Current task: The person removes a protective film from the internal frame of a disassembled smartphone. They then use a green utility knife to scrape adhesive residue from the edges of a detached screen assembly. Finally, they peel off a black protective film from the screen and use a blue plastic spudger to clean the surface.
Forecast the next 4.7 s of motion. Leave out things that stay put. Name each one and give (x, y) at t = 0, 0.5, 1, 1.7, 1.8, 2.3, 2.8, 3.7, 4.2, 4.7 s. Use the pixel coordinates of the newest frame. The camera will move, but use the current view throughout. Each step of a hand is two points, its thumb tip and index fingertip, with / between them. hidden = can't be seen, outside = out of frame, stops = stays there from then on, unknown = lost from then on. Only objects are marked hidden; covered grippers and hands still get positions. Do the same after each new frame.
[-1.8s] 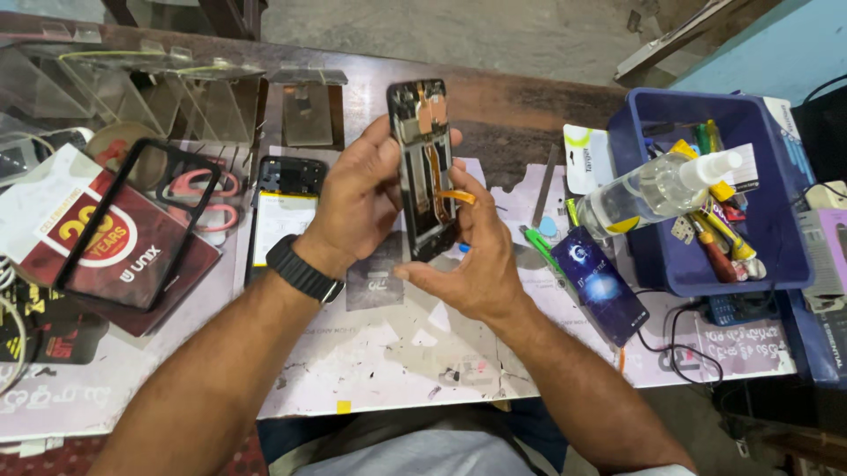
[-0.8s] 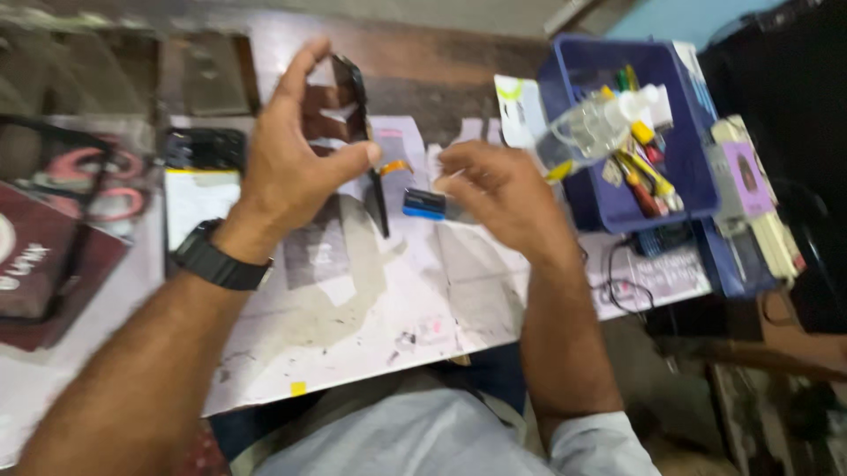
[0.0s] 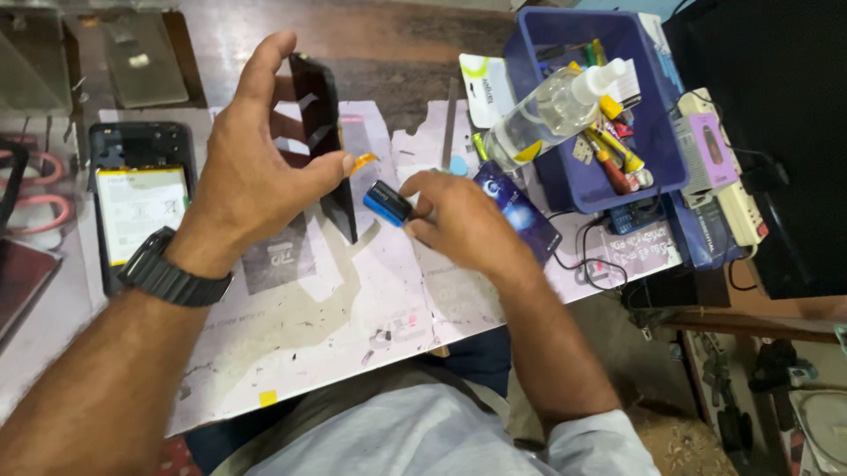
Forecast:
black phone screen assembly with orange flex cable: (326, 145) (324, 158) (323, 172) (335, 162) (338, 164) (338, 159) (341, 170) (341, 187) (324, 178) (356, 204)
green utility knife: (449, 188) (449, 188) (449, 188) (449, 188) (449, 188) (449, 188) (452, 184) (505, 176) (390, 262) (493, 217)
thin dark metal strip: (449, 132) (438, 132) (429, 133) (402, 94) (397, 143) (384, 192) (384, 192) (384, 192) (384, 192) hidden
left hand: (343, 163)/(287, 27) (351, 177)/(295, 44) (349, 176)/(303, 64) (346, 166)/(316, 64) (348, 168)/(317, 65) (343, 160)/(318, 63) (350, 171)/(322, 71) (358, 180)/(324, 84) (332, 147)/(304, 85) (382, 186)/(334, 105)
right hand: (413, 231)/(407, 199) (428, 142)/(438, 117) (426, 148)/(433, 110) (423, 150)/(422, 127) (421, 182)/(418, 155) (449, 208)/(450, 192) (452, 199)/(460, 183) (504, 135)/(490, 98) (393, 240)/(385, 210) (433, 198)/(447, 166)

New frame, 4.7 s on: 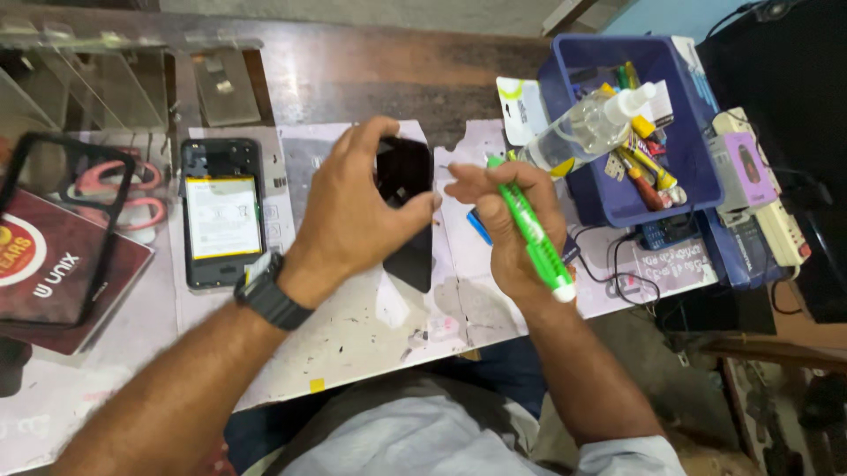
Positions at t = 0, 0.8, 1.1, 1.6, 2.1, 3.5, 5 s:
black phone screen assembly with orange flex cable: (406, 212) (433, 203) (430, 208) (420, 187) (411, 200) (408, 203) (415, 212)
green utility knife: (531, 227) (530, 208) (491, 206) (476, 196) (459, 199) (466, 200) (536, 239)
left hand: (430, 197)/(392, 125) (450, 238)/(432, 155) (426, 202)/(394, 132) (404, 182)/(374, 124) (372, 186)/(363, 164) (378, 191)/(364, 144) (443, 242)/(396, 141)
right hand: (476, 208)/(490, 181) (462, 214)/(490, 159) (439, 248)/(451, 155) (438, 220)/(423, 170) (439, 233)/(408, 185) (441, 214)/(400, 190) (499, 234)/(493, 190)

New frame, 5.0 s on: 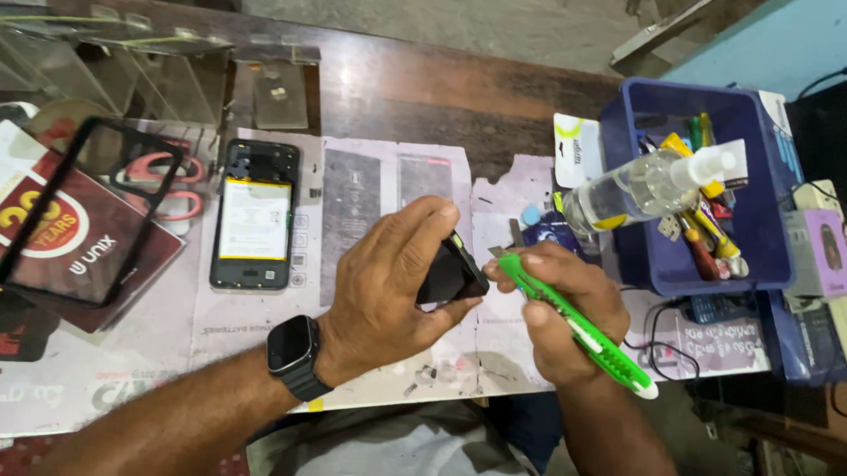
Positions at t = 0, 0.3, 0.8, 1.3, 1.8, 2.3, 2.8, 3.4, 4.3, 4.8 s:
black phone screen assembly with orange flex cable: (451, 271) (452, 273) (449, 274) (446, 275) (460, 266) (463, 284) (459, 314) (469, 308) stops
green utility knife: (577, 325) (583, 344) (583, 366) (584, 367) (568, 301) (567, 320) (559, 357) (541, 362) (533, 373) (538, 370)
left hand: (475, 301)/(444, 202) (483, 311)/(435, 207) (483, 312)/(430, 218) (482, 315)/(429, 219) (474, 312)/(430, 212) (458, 327)/(483, 257) (462, 320)/(482, 285) (465, 307)/(479, 270) stops
right hand: (537, 309)/(538, 261) (524, 319)/(527, 291) (519, 322)/(533, 302) (520, 323)/(530, 305) (515, 278)/(519, 253) (481, 296)/(525, 280) (474, 329)/(525, 333) (487, 329)/(508, 339) (480, 336)/(501, 349) (479, 326)/(511, 349)

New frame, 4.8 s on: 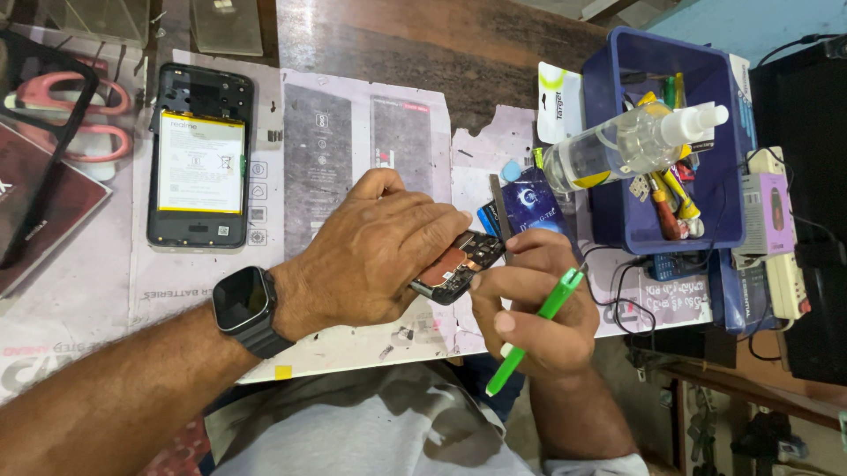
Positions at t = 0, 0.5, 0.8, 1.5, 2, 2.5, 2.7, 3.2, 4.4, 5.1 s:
black phone screen assembly with orange flex cable: (457, 266) (444, 260) (443, 261) (446, 256) (444, 254) (446, 254) (444, 248) (434, 246) (420, 236) (423, 231)
green utility knife: (533, 332) (578, 327) (573, 345) (567, 313) (559, 310) (583, 298) (590, 297) (605, 275) (575, 216) (566, 178)
right hand: (466, 285)/(509, 312) (484, 293)/(564, 296) (540, 355)/(523, 299) (537, 307)/(520, 276) (522, 306)/(512, 276) (538, 299)/(540, 270) (525, 292)/(539, 266) (501, 284)/(525, 255) (498, 242)/(516, 211) (493, 221)/(505, 190)

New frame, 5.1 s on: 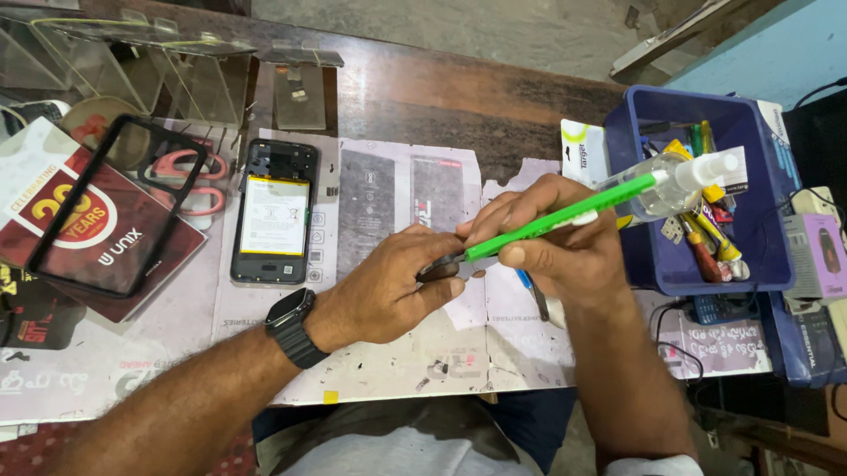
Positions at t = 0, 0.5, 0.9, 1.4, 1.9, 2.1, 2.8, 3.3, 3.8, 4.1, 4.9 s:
green utility knife: (565, 216) (551, 202) (547, 200) (553, 205) (550, 201) (546, 202) (535, 200) (561, 222) (564, 231) (570, 273) (577, 231)
left hand: (462, 290)/(473, 255) (456, 286)/(482, 241) (455, 284)/(476, 251) (456, 281)/(479, 246) (460, 289)/(481, 245) (440, 287)/(483, 252) (423, 267)/(477, 280) (422, 265)/(480, 275) (419, 261)/(483, 270) (425, 256)/(483, 266) (433, 270)/(489, 269)
right hand: (506, 253)/(514, 227) (504, 239)/(506, 215) (498, 233)/(501, 209) (498, 240)/(507, 214) (501, 236)/(507, 214) (500, 239)/(504, 218) (499, 236)/(498, 219) (503, 253)/(512, 223) (496, 256)/(508, 228) (490, 274)/(506, 249) (515, 264)/(520, 240)

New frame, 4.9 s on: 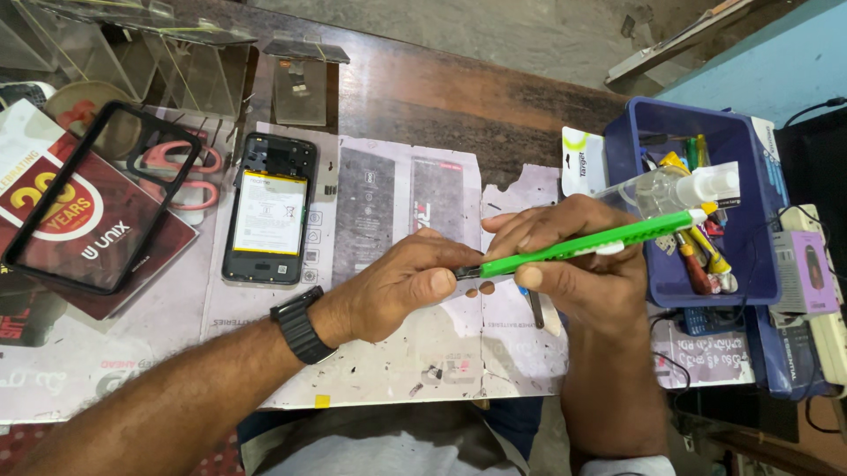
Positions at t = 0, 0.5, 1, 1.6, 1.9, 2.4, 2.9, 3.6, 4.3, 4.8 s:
black phone screen assembly with orange flex cable: (463, 278) (464, 280) (467, 280) (468, 281) (467, 282) (464, 285) (434, 250) (430, 237) (444, 259) (455, 269)
green utility knife: (592, 243) (584, 235) (586, 237) (595, 241) (598, 242) (612, 238) (666, 256) (474, 282) stops
dark blue printed phone-shaped film: hidden hidden hidden hidden hidden hidden (588, 244) (588, 244) (595, 286) (565, 276)
left hand: (446, 277)/(495, 275) (447, 281)/(496, 271) (447, 278)/(495, 277) (451, 287)/(498, 273) (450, 287)/(500, 277) (444, 285)/(492, 280) (400, 233)/(455, 230) (397, 200)/(457, 207) (417, 238)/(472, 251) (431, 279)/(484, 265)
right hand: (527, 274)/(534, 250) (530, 272)/(532, 247) (531, 271)/(535, 247) (534, 274)/(543, 250) (535, 275)/(547, 255) (550, 271)/(561, 246) (586, 288)/(596, 243) (536, 291)/(548, 266) (597, 289)/(620, 270) (620, 264)/(615, 250)

